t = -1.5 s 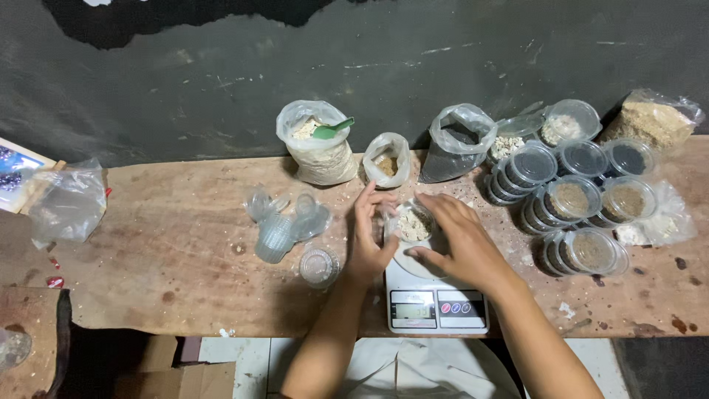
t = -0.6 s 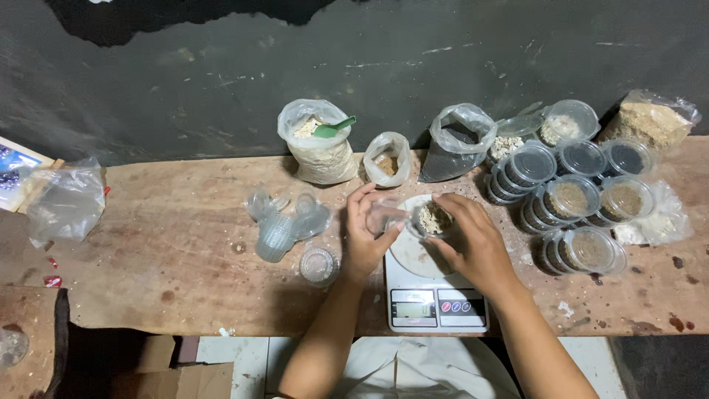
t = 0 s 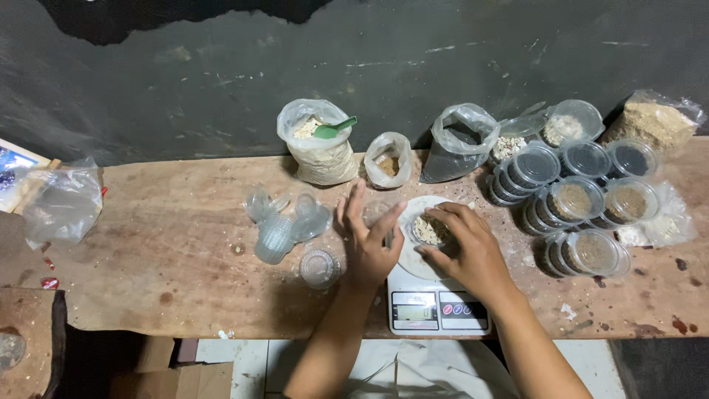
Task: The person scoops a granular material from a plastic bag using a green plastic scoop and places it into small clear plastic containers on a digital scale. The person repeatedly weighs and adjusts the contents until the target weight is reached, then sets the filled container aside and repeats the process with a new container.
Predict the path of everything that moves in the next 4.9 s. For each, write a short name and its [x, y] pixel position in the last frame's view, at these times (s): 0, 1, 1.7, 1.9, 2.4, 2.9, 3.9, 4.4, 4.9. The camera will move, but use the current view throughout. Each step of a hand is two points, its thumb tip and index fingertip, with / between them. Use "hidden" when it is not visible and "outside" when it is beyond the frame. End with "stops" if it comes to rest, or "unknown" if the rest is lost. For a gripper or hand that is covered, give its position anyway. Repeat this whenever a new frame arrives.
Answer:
small clear lidded cup of white grains: [429, 229] [431, 230] [440, 228] [469, 236] [596, 312] [656, 265] [664, 266] [669, 266] [650, 270]
small clear cup of brown powder: [620, 260] [620, 260] [620, 260] [620, 260] [620, 260] [620, 260] [635, 264] [610, 251] [610, 251]
left hand: [394, 222]/[404, 205] [428, 242]/[429, 241] [431, 242]/[430, 237] [414, 238]/[414, 219] [402, 226]/[409, 218] [397, 224]/[405, 219] stops
right hand: [424, 251]/[425, 211] [434, 251]/[430, 233] [434, 245]/[431, 228] [461, 256]/[463, 237] [586, 321]/[603, 310] [642, 276]/[655, 263] [616, 281]/[640, 247] [626, 282]/[664, 239] [642, 275]/[651, 258]

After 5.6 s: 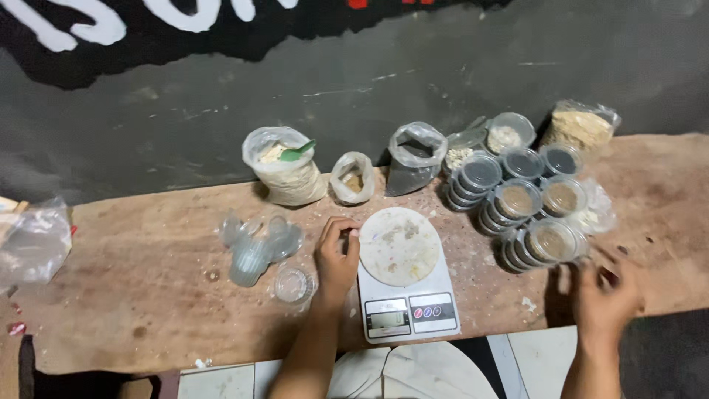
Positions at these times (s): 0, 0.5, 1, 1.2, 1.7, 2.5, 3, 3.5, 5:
white digital scale: [405, 274] [400, 273] [394, 265] [390, 259] [396, 249] [396, 258] stops
stack of empty clear cups: [255, 250] [255, 250] [255, 250] [255, 250] [255, 250] [255, 250] [255, 250] [270, 248] [269, 244]
left hand: [350, 232]/[357, 228] [362, 272]/[349, 248] [372, 254]/[364, 213] [354, 247]/[345, 216] [351, 246]/[346, 220] [333, 276]/[318, 241] [232, 282]/[209, 260] [269, 270]/[246, 251] [280, 251]/[252, 238]
right hand: [588, 261]/[594, 245] [436, 274]/[444, 250] [430, 273]/[432, 252] [437, 266]/[443, 243] [438, 248]/[449, 227] [456, 257]/[467, 232] [441, 294]/[437, 275] [420, 322]/[411, 294] [289, 242]/[287, 237]

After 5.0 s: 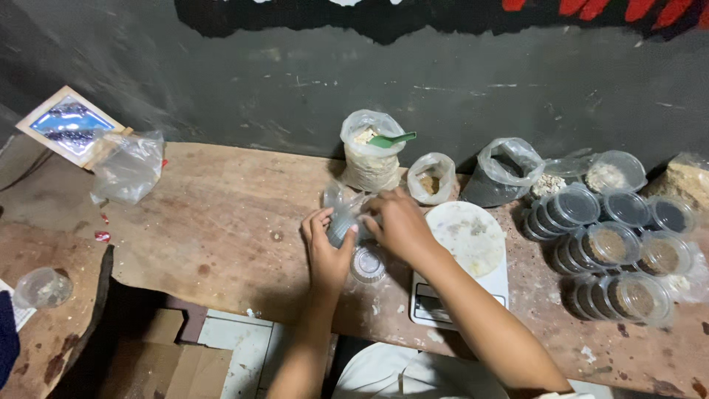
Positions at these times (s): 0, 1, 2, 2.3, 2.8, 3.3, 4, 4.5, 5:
small clear lidded cup of white grains: hidden [447, 229] [462, 233] [462, 233] [462, 233] [462, 233] [451, 218] [472, 225] [448, 233]
left hand: [353, 228]/[331, 210] [349, 231]/[323, 213] [348, 120]/[332, 125] [349, 137]/[348, 135] [354, 137]/[349, 133] [364, 140]/[344, 127] [417, 223]/[414, 196] [420, 220]/[398, 189] [435, 238]/[417, 216]
right hand: [366, 222]/[365, 217] [465, 229]/[463, 226] [463, 111]/[463, 102] [396, 141]/[393, 146] [395, 126]/[397, 122] [408, 132]/[408, 131] [454, 236]/[456, 207] [482, 245]/[484, 213] [402, 152]/[408, 135]

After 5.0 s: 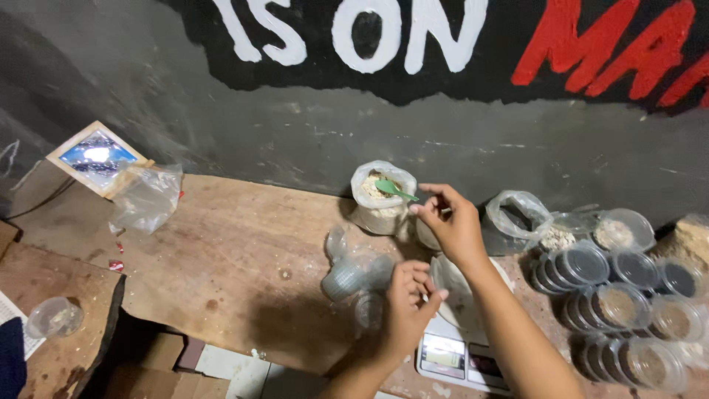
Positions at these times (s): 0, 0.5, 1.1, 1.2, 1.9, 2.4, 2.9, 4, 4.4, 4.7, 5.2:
green plastic scoop: [391, 188] [391, 179] [384, 192] [385, 192] [386, 184] [415, 192] [486, 272] [485, 231] [398, 183] [390, 190] [387, 190]
left hand: [444, 293]/[426, 270] [439, 317]/[426, 314] [440, 315]/[427, 314] [439, 314]/[425, 314] [436, 311]/[423, 311] [442, 308]/[431, 310] [449, 291]/[437, 293] [405, 269]/[415, 295] [360, 221]/[350, 205] [358, 221]/[351, 203] [360, 221]/[351, 198]
right hand: [414, 207]/[419, 190] [397, 167]/[391, 166] [386, 202]/[384, 195] [387, 202]/[381, 193] [404, 201]/[396, 192] [434, 212]/[427, 204] [503, 302]/[503, 286] [512, 249]/[499, 250] [411, 191]/[410, 191] [407, 185]/[395, 189] [404, 186]/[393, 185]

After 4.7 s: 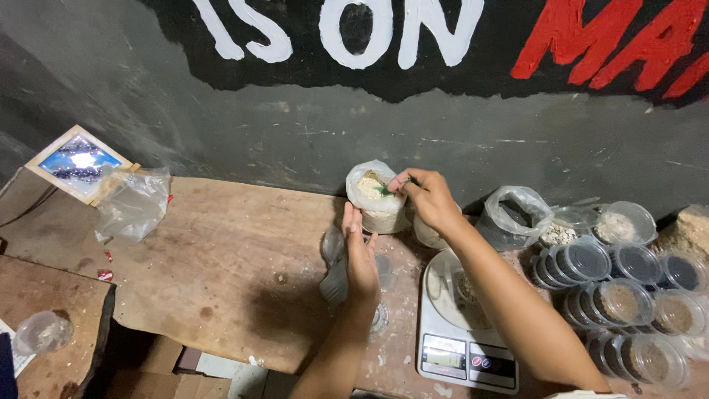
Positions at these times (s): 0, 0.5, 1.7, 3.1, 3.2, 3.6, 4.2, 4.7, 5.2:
green plastic scoop: [385, 190] [383, 189] [467, 224] [437, 195] [397, 189] [378, 192] [378, 189] [381, 187] [384, 188]
left hand: [353, 224]/[345, 204] [356, 225]/[345, 200] [412, 331]/[410, 321] [406, 305]/[395, 259] [388, 275]/[362, 240] [383, 247]/[353, 217] [389, 248]/[355, 212] [384, 242]/[351, 208] [385, 244]/[351, 207]
right hand: [403, 184]/[391, 189] [400, 185]/[389, 185] [512, 226]/[497, 224] [470, 210]/[450, 208] [428, 205]/[411, 197] [399, 187]/[390, 194] [400, 185]/[389, 183] stops

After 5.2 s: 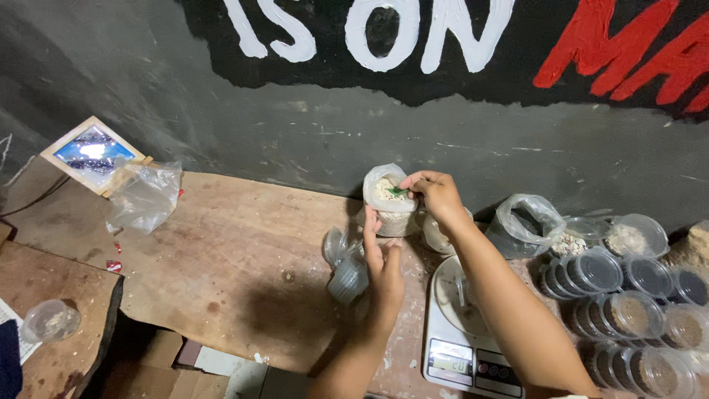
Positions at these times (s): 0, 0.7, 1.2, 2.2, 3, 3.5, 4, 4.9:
green plastic scoop: [397, 191] [395, 185] [428, 187] [493, 290] [496, 293] [544, 276] [508, 228] [400, 193]
left hand: [397, 247]/[365, 208] [413, 275]/[386, 235] [414, 308]/[407, 292] [425, 311]/[423, 304] [425, 307]/[421, 303] [423, 305]/[419, 300] [428, 305]/[421, 303] [394, 251]/[373, 220]
right hand: [414, 185]/[402, 185] [432, 180]/[417, 181] [466, 184]/[452, 185] [527, 303]/[510, 297] [522, 307]/[508, 304] [580, 295]/[561, 293] [536, 244]/[526, 243] [422, 182]/[413, 192]

